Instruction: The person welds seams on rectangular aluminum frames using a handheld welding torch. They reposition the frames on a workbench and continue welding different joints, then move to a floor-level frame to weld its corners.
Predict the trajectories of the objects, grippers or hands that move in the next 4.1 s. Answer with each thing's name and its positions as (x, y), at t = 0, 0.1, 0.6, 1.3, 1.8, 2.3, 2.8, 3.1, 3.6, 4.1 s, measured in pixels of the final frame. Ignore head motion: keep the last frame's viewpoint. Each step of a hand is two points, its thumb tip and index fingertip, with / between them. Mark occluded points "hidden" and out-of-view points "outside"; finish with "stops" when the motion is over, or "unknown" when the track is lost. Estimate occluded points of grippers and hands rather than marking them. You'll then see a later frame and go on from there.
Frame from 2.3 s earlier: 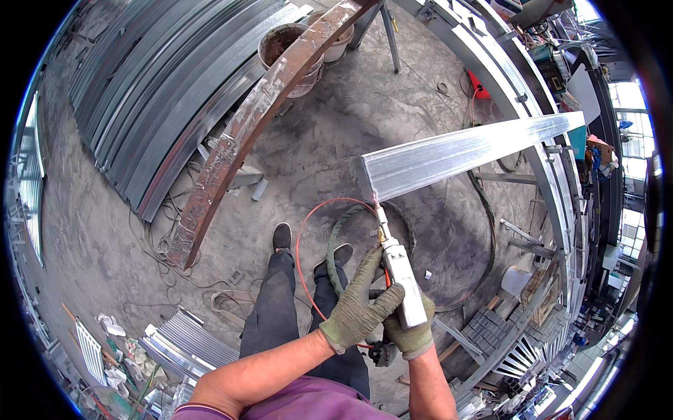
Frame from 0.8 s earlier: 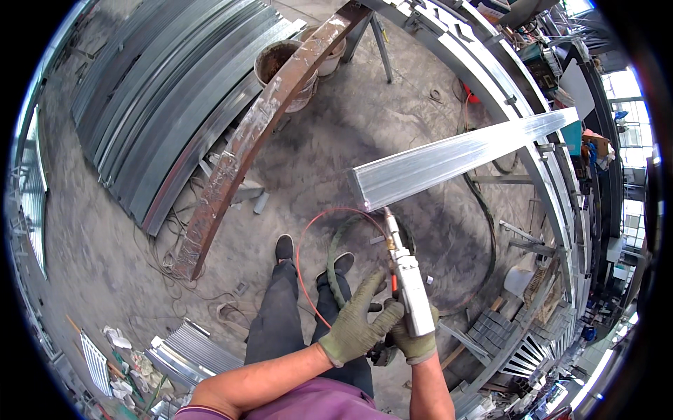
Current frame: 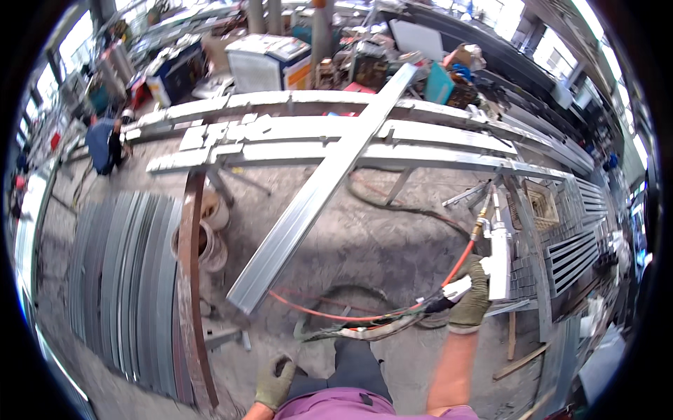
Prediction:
handheld welding torch with hose: (500, 252) (548, 248) (612, 318) (563, 246) (532, 224) (522, 228) (503, 214) (504, 214) (491, 222) (491, 211)
long rectangular aluminum frame: (328, 178) (328, 178) (328, 178) (359, 137) (360, 136) (360, 128) (365, 144) (365, 145) (359, 140) (361, 146)
left hand: (294, 366)/(286, 356) (307, 353)/(293, 338) (340, 283)/(323, 268) (372, 135)/(353, 117) (368, 141)/(353, 117) (371, 133)/(357, 120) (367, 146)/(360, 127) (367, 137)/(369, 130) (365, 144)/(348, 126) (353, 156)/(338, 140)
right hand: (474, 264)/(472, 267) (531, 251)/(525, 259) (605, 309)/(602, 312) (516, 217)/(517, 221) (500, 207)/(502, 210) (495, 213)/(498, 216) (491, 217)/(495, 216) (492, 215)/(497, 214) (481, 226)/(484, 227) (480, 212)/(484, 214)

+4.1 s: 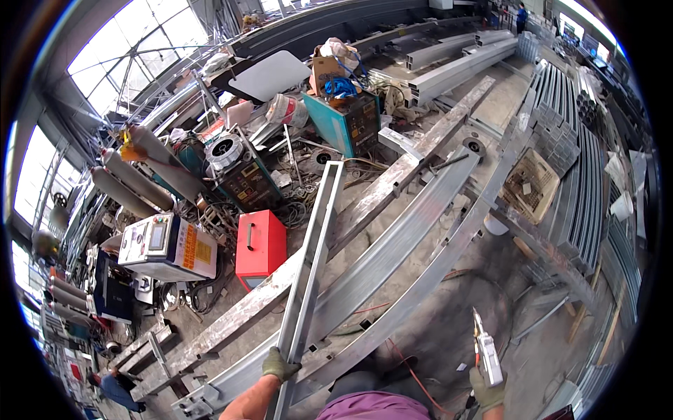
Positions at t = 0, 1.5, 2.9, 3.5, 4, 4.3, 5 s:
handheld welding torch with hose: (488, 355) (508, 342) (540, 388) (535, 368) (534, 368) stops
long rectangular aluminum frame: (302, 304) (379, 347) (347, 313) (395, 326) (397, 332) stops
left hand: (302, 367)/(275, 352) (338, 407)/(320, 374) (300, 317)/(305, 293) (459, 311)/(450, 307) (461, 316)/(448, 319) (461, 317)/(448, 321) (462, 321)/(450, 324)
right hand: (473, 371)/(478, 366) (484, 363)/(489, 351) (518, 396)/(524, 392) (522, 373)/(525, 369) (522, 372)/(525, 369) (518, 368)/(520, 368) (517, 369)/(522, 365)

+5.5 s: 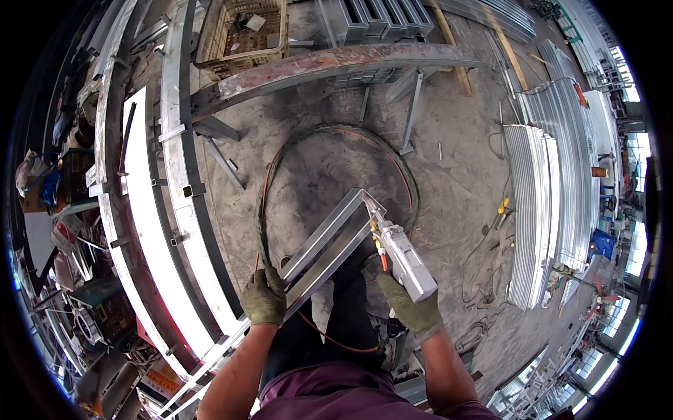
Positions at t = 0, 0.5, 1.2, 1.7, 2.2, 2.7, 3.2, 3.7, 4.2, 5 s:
handheld welding torch with hose: (404, 258) (404, 258) (404, 259) (404, 261) (403, 263) (402, 267) (475, 258) (469, 190) (455, 197) (446, 189)
right hand: (382, 281)/(388, 265) (381, 279)/(388, 261) (380, 279)/(387, 269) (381, 282)/(388, 262) (381, 284)/(387, 270) (380, 286)/(386, 279) (447, 281)/(451, 276) (473, 223)/(462, 204) (470, 216)/(456, 204) (464, 208)/(447, 195)

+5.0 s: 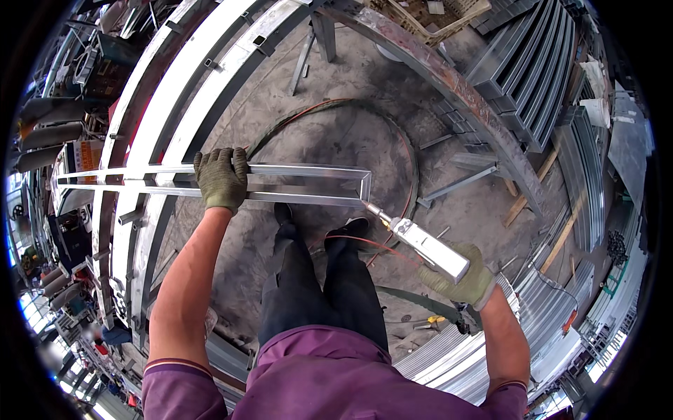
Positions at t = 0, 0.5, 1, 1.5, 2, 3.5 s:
handheld welding torch with hose: (426, 247) (427, 244) (427, 245) (428, 248) (430, 264) (404, 245)
long rectangular aluminum frame: (192, 180) (192, 180) (191, 180) (192, 180) (192, 180) (197, 155)
right hand: (422, 274)/(421, 251) (424, 272)/(424, 251) (425, 272)/(424, 251) (427, 278)/(426, 254) (427, 286)/(431, 270) (382, 260)/(389, 252)

